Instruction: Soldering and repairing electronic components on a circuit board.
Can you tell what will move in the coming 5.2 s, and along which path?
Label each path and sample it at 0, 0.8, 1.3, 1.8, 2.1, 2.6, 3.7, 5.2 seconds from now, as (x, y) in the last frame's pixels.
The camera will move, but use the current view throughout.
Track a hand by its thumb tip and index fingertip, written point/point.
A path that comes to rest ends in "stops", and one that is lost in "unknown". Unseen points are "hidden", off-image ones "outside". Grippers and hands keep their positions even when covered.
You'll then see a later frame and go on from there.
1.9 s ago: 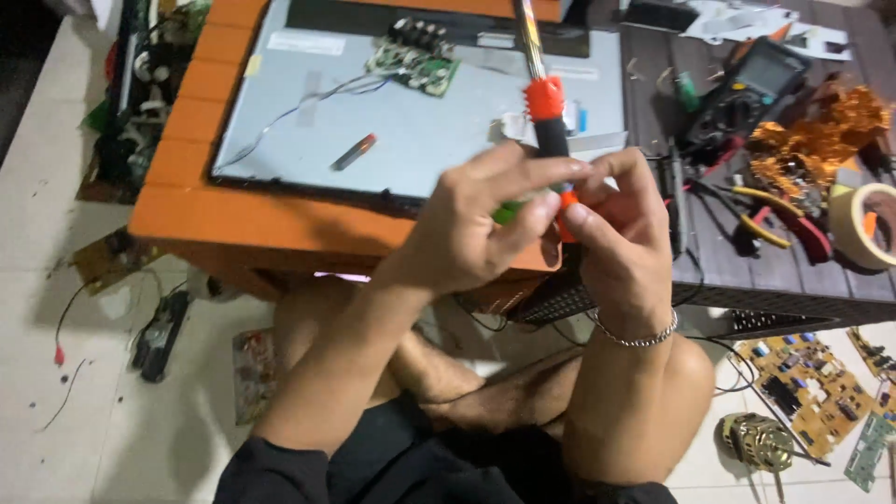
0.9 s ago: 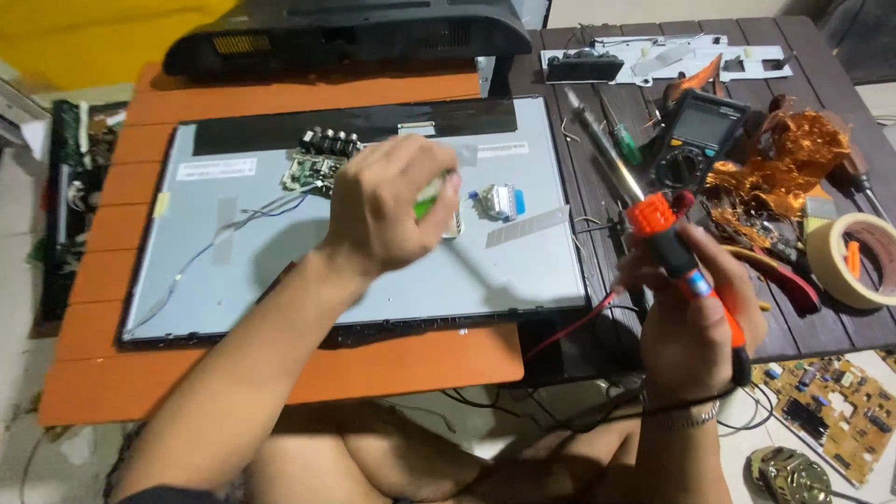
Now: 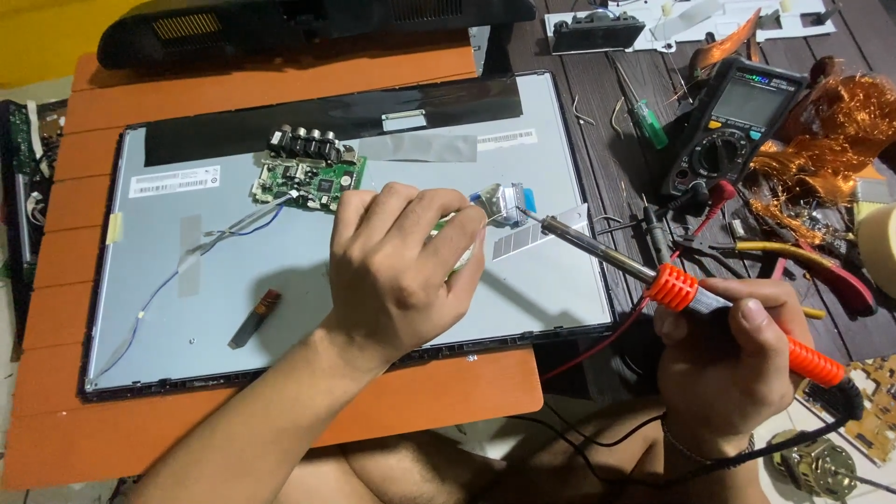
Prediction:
green spool of solder wire: (448, 235) (453, 245) (455, 247) (455, 246) (455, 249) (459, 243) (464, 242) (466, 239)

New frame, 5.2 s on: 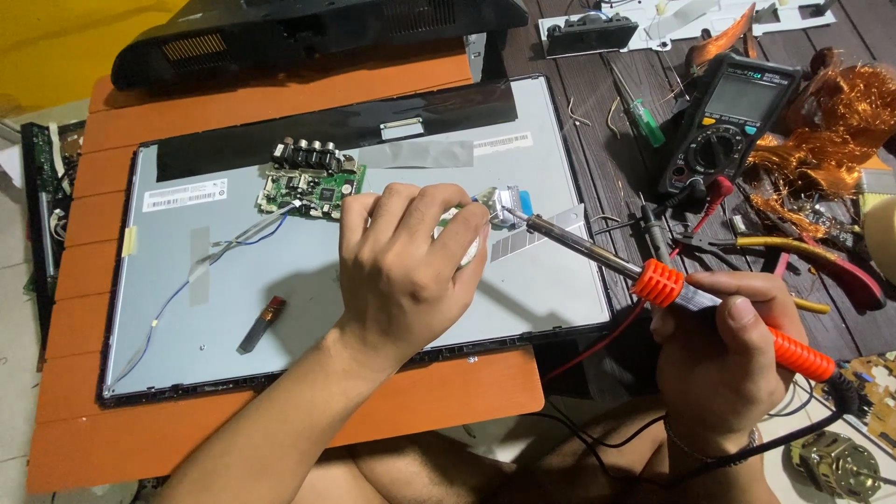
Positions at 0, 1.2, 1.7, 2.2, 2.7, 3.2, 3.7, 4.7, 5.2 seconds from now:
orange and black soldering iron: (658, 283) (680, 284) (677, 280) (675, 283) (670, 282) (668, 282) (668, 284) (661, 283) (563, 209)
green spool of solder wire: (458, 238) (431, 264) hidden hidden hidden hidden hidden hidden hidden
small green circuit board with wires: (311, 185) (311, 185) (311, 185) (311, 185) (311, 185) (311, 185) (311, 185) (329, 186) (339, 203)
ribbon cable with white connector and blue tab: (500, 207) (500, 207) (500, 207) (500, 207) (500, 207) (483, 219) (386, 281) stops
left hand: (472, 215)/(479, 211) (450, 218)/(446, 213) unknown
right hand: (737, 307)/(706, 289) (764, 313)/(734, 297) (758, 312)/(729, 295) (753, 312)/(729, 296) (754, 310)/(722, 291) (752, 309)/(719, 290) (753, 314)/(721, 293) (741, 313)/(716, 292) (628, 218)/(601, 206)

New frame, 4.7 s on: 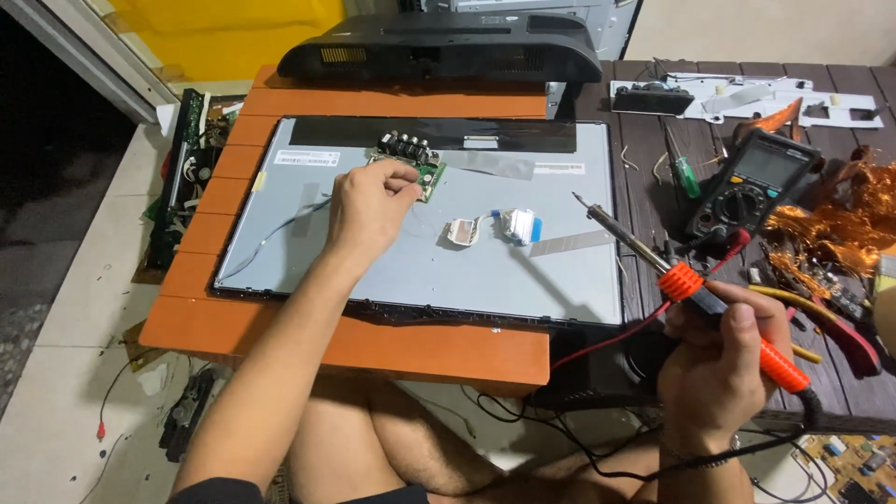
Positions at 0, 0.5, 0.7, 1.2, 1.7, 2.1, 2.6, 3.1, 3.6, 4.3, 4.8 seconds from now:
orange and black soldering iron: (680, 281) (609, 207) (580, 188) (529, 204) (511, 222) (506, 222) (500, 229) stops
left hand: (411, 190)/(414, 181) (395, 166)/(408, 164) (399, 162)/(413, 165) (406, 157)/(419, 158) (413, 159)/(420, 161) (408, 160)/(418, 161) (408, 160)/(419, 161) (414, 170)/(419, 167) stops
right hand: (744, 314)/(727, 296) (661, 220)/(641, 209) (627, 196)/(607, 188) (565, 220)/(552, 201) (532, 254)/(525, 232) (524, 259)/(517, 235) (516, 268)/(505, 241) (514, 269)/(501, 243) stops

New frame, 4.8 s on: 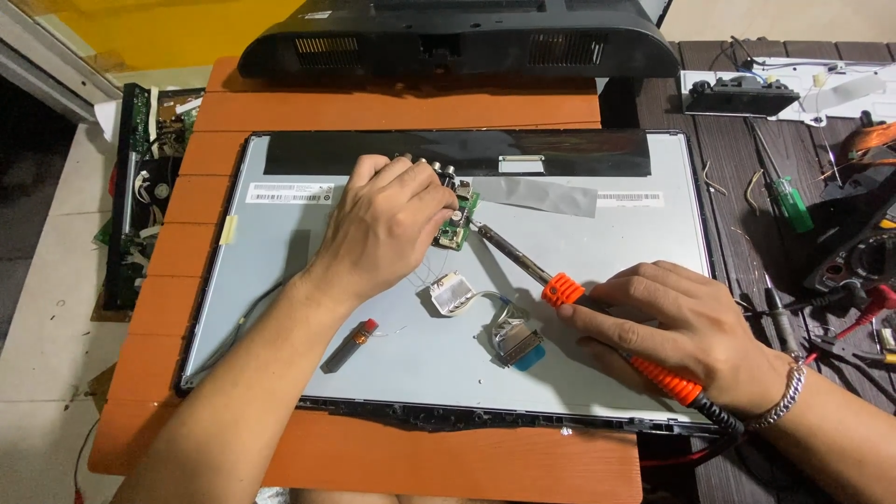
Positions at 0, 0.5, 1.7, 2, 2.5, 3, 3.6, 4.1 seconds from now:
orange and black soldering iron: (563, 291) (562, 292) (560, 293) (561, 295) (583, 305) (588, 301) (620, 265) (646, 266)
small green circuit board with wires: (455, 220) (455, 219) (457, 217) (457, 218) (458, 218) (456, 218) (453, 218) (435, 165)
left hand: (446, 205)/(450, 204) (445, 203)/(451, 204) (443, 202)/(448, 202) (443, 202)/(448, 202) (446, 202)/(450, 202) (443, 205)/(450, 203) (436, 202)/(444, 192) (485, 312)/(470, 308)
right hand: (583, 342)/(570, 316) (585, 343)/(568, 317) (585, 339)/(562, 318) (584, 342)/(563, 320) (600, 347)/(586, 330) (608, 342)/(594, 326) (638, 315)/(631, 283) (648, 333)/(641, 304)

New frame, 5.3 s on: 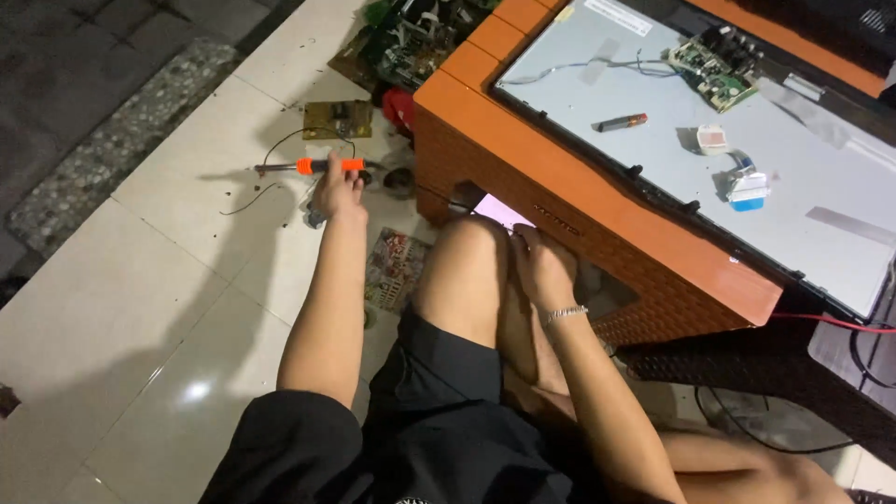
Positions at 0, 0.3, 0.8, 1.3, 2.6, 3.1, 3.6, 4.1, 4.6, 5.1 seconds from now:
orange and black soldering iron: (305, 167) (307, 215) (285, 278) hidden hidden hidden hidden hidden hidden hidden
small green circuit board with wires: (715, 70) (715, 70) (715, 70) (715, 70) (724, 126) (726, 127) (725, 127) (726, 127) (733, 125) (735, 125)
ribbon cable with white connector and blue tab: (736, 168) (736, 168) (736, 168) (736, 168) (839, 183) (870, 174) (872, 158) (874, 141) outside outside
left hand: (333, 151)/(336, 163) (330, 205)/(332, 215) (302, 264)/(302, 277) (636, 77)/(645, 55) (750, 97)/(766, 93) (751, 98)/(756, 102) (756, 105)/(755, 103) (756, 105)/(756, 102) (760, 101)/(761, 100) (769, 97)/(765, 98)
right hand: (513, 241)/(515, 230) (527, 241)/(524, 238) (564, 303)/(558, 291) (882, 172)/(869, 157) (846, 171)/(856, 168) outside (865, 148)/(857, 139) (842, 171)/(816, 153) (797, 205)/(765, 186) (771, 212)/(774, 205)

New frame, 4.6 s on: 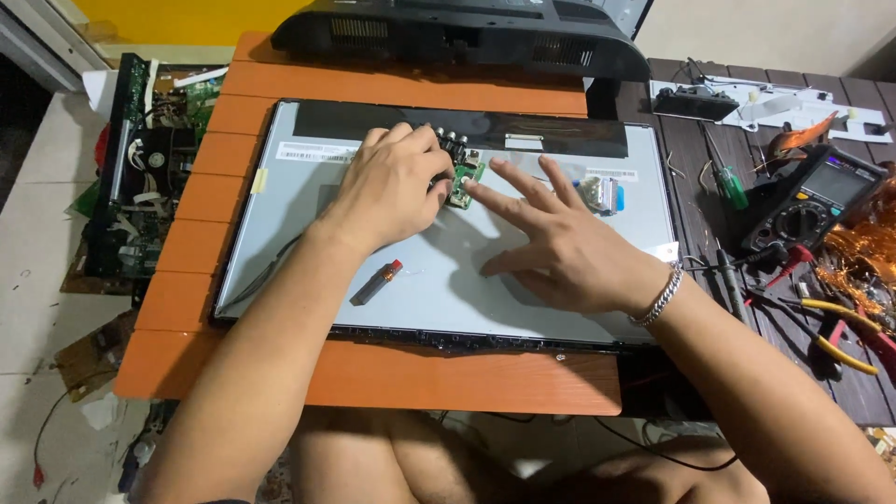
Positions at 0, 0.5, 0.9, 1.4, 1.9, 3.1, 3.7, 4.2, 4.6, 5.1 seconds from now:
right hand: (521, 273)/(485, 270) (495, 310)/(495, 299) (485, 296)/(499, 295) (537, 283)/(512, 286) (543, 350)/(513, 303) (528, 303)/(530, 302) (519, 288)/(523, 282) (616, 463)/(604, 460) (534, 306)/(539, 300) (528, 294)/(542, 299)

